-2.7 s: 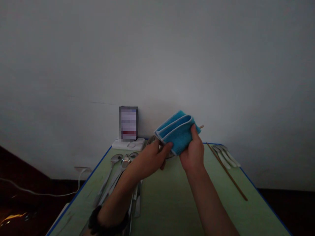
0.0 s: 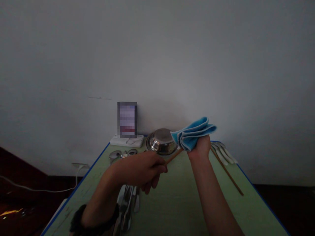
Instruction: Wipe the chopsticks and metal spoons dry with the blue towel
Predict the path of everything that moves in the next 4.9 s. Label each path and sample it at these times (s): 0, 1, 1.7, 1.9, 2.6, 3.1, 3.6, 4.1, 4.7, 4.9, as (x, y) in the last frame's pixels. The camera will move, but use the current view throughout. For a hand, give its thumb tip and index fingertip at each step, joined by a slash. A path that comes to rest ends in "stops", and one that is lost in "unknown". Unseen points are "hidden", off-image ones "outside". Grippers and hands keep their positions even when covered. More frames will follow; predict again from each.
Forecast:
blue towel: (193, 134) (196, 132) (191, 133) (198, 133) (196, 131) (191, 131) (193, 130) (198, 129) (189, 129) (185, 131)
wooden chopstick: (179, 151) (179, 151) (177, 151) (180, 151) (179, 150) (177, 149) (177, 139) (181, 140) (175, 142) (171, 144)
left hand: (169, 169)/(165, 182) (162, 170)/(160, 180) (167, 168)/(167, 175) (169, 169)/(169, 177) (165, 168)/(156, 183) (164, 170)/(157, 179) (163, 146)/(160, 147) (168, 148)/(165, 157) (166, 151)/(163, 161) (167, 149)/(167, 155)
right hand: (200, 125)/(197, 127) (204, 126)/(201, 127) (204, 127)/(197, 130) (208, 127)/(202, 132) (205, 126)/(200, 127) (201, 125)/(195, 130) (207, 124)/(196, 129) (209, 123)/(203, 130) (203, 120)/(197, 133) (202, 120)/(193, 133)

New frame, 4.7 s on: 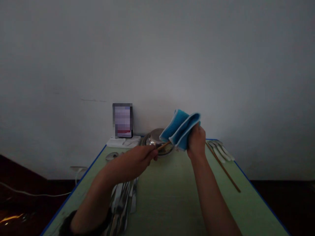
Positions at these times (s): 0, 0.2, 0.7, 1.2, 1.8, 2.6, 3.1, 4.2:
blue towel: (180, 128) (176, 130) (180, 130) (180, 151) (156, 189) stops
wooden chopstick: (168, 142) (164, 144) (164, 145) (146, 133) (204, 149) (212, 153) (212, 151) (223, 167)
left hand: (159, 151)/(157, 161) (161, 149)/(161, 155) (161, 149)/(157, 164) (135, 148)/(131, 159) (189, 164)/(184, 171) (188, 183)/(190, 174) (187, 183)/(190, 174) (153, 165)/(154, 162)
right hand: (196, 119)/(191, 132) (194, 119)/(187, 132) (198, 119)/(188, 127) (193, 139)/(185, 145) (197, 159)/(188, 156) (214, 156)/(213, 155) (218, 154)/(215, 152) (178, 172)/(176, 174)

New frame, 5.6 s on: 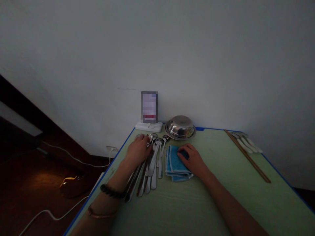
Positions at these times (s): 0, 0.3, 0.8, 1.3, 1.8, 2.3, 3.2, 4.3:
blue towel: (177, 163) (177, 163) (177, 163) (177, 163) (176, 163) (185, 151) (211, 148) (209, 145)
long metal spoon: hidden hidden (152, 158) (151, 158) (153, 157) (159, 149) (188, 167) (199, 160)
left hand: (153, 144)/(150, 143) (164, 151)/(157, 149) (159, 149)/(155, 151) (158, 146)/(154, 149) (160, 148)/(155, 151) (168, 142)/(167, 150) (193, 159)/(195, 165) (195, 163)/(194, 175)
right hand: (179, 153)/(178, 152) (179, 153)/(178, 152) (179, 153)/(178, 152) (180, 153)/(178, 152) (176, 172)/(176, 153) (189, 152)/(187, 151) (228, 139)/(221, 139) (218, 142)/(214, 139)

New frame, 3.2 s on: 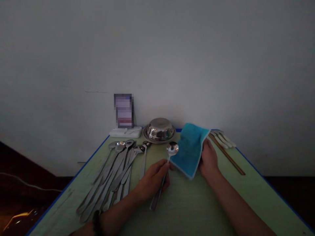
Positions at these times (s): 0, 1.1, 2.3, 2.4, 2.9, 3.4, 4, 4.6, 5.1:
blue towel: (190, 149) (187, 145) (175, 152) (175, 152) (174, 155) (174, 156) (175, 154) stops
long metal spoon: (164, 174) (176, 163) (170, 160) (170, 160) (170, 161) stops
left hand: (169, 163)/(172, 170) (171, 168)/(171, 182) (170, 162)/(169, 170) (170, 163)/(169, 171) (169, 164)/(169, 173) stops
right hand: (203, 137)/(198, 138) (194, 142)/(191, 139) (181, 146)/(179, 142) (180, 147)/(180, 142) (183, 146)/(177, 152) (177, 149)/(177, 147) (179, 149)/(178, 146) (185, 144)/(177, 144) (179, 147)/(176, 147)

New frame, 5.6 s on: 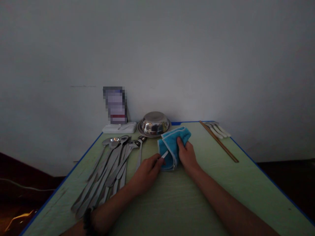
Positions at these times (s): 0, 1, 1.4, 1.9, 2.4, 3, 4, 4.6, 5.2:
blue towel: (172, 148) (171, 148) (170, 148) (174, 145) (182, 140) (182, 142) (181, 141) (181, 141) (179, 143)
long metal spoon: (165, 155) (172, 150) (171, 151) (171, 155) (175, 153) (174, 148) (174, 147) (173, 149) (172, 153)
left hand: (164, 158)/(164, 167) (169, 164)/(164, 178) (169, 166)/(163, 178) (166, 171)/(162, 180) (169, 174)/(162, 184) (162, 159)/(162, 172) (165, 160)/(166, 168) (165, 163)/(168, 162) (168, 165)/(168, 173)
right hand: (178, 137)/(175, 144) (174, 142)/(170, 147) (173, 142)/(170, 146) (180, 136)/(177, 139) (185, 133)/(183, 133) (185, 135)/(183, 134) (184, 134)/(182, 133) (183, 134)/(180, 134) (180, 135)/(178, 136)

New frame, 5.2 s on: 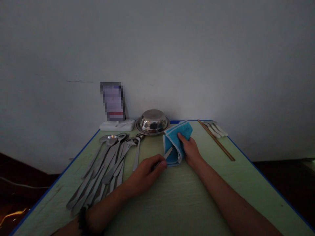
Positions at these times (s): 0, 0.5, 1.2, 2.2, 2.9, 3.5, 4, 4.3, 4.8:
blue towel: (177, 142) (177, 142) (172, 145) (179, 98) (196, 112) (197, 127) (178, 141) (168, 140) (163, 97)
long metal spoon: (170, 151) (170, 151) (164, 154) (168, 113) (172, 104) (172, 118) (179, 137) (164, 133) (146, 110)
left hand: (166, 163)/(165, 170) (166, 162)/(157, 175) (162, 160)/(153, 172) (156, 142)/(163, 140) (140, 110)/(141, 111) (143, 118)/(139, 130) (160, 128)/(154, 136) (144, 123)/(140, 135) (133, 120)/(129, 136)
right hand: (179, 133)/(176, 134) (178, 134)/(177, 134) (174, 137)/(173, 136) (183, 86)/(178, 93) (192, 102)/(189, 105) (191, 121)/(183, 119) (169, 134)/(161, 132) (158, 133)/(156, 133) (160, 91)/(164, 92)

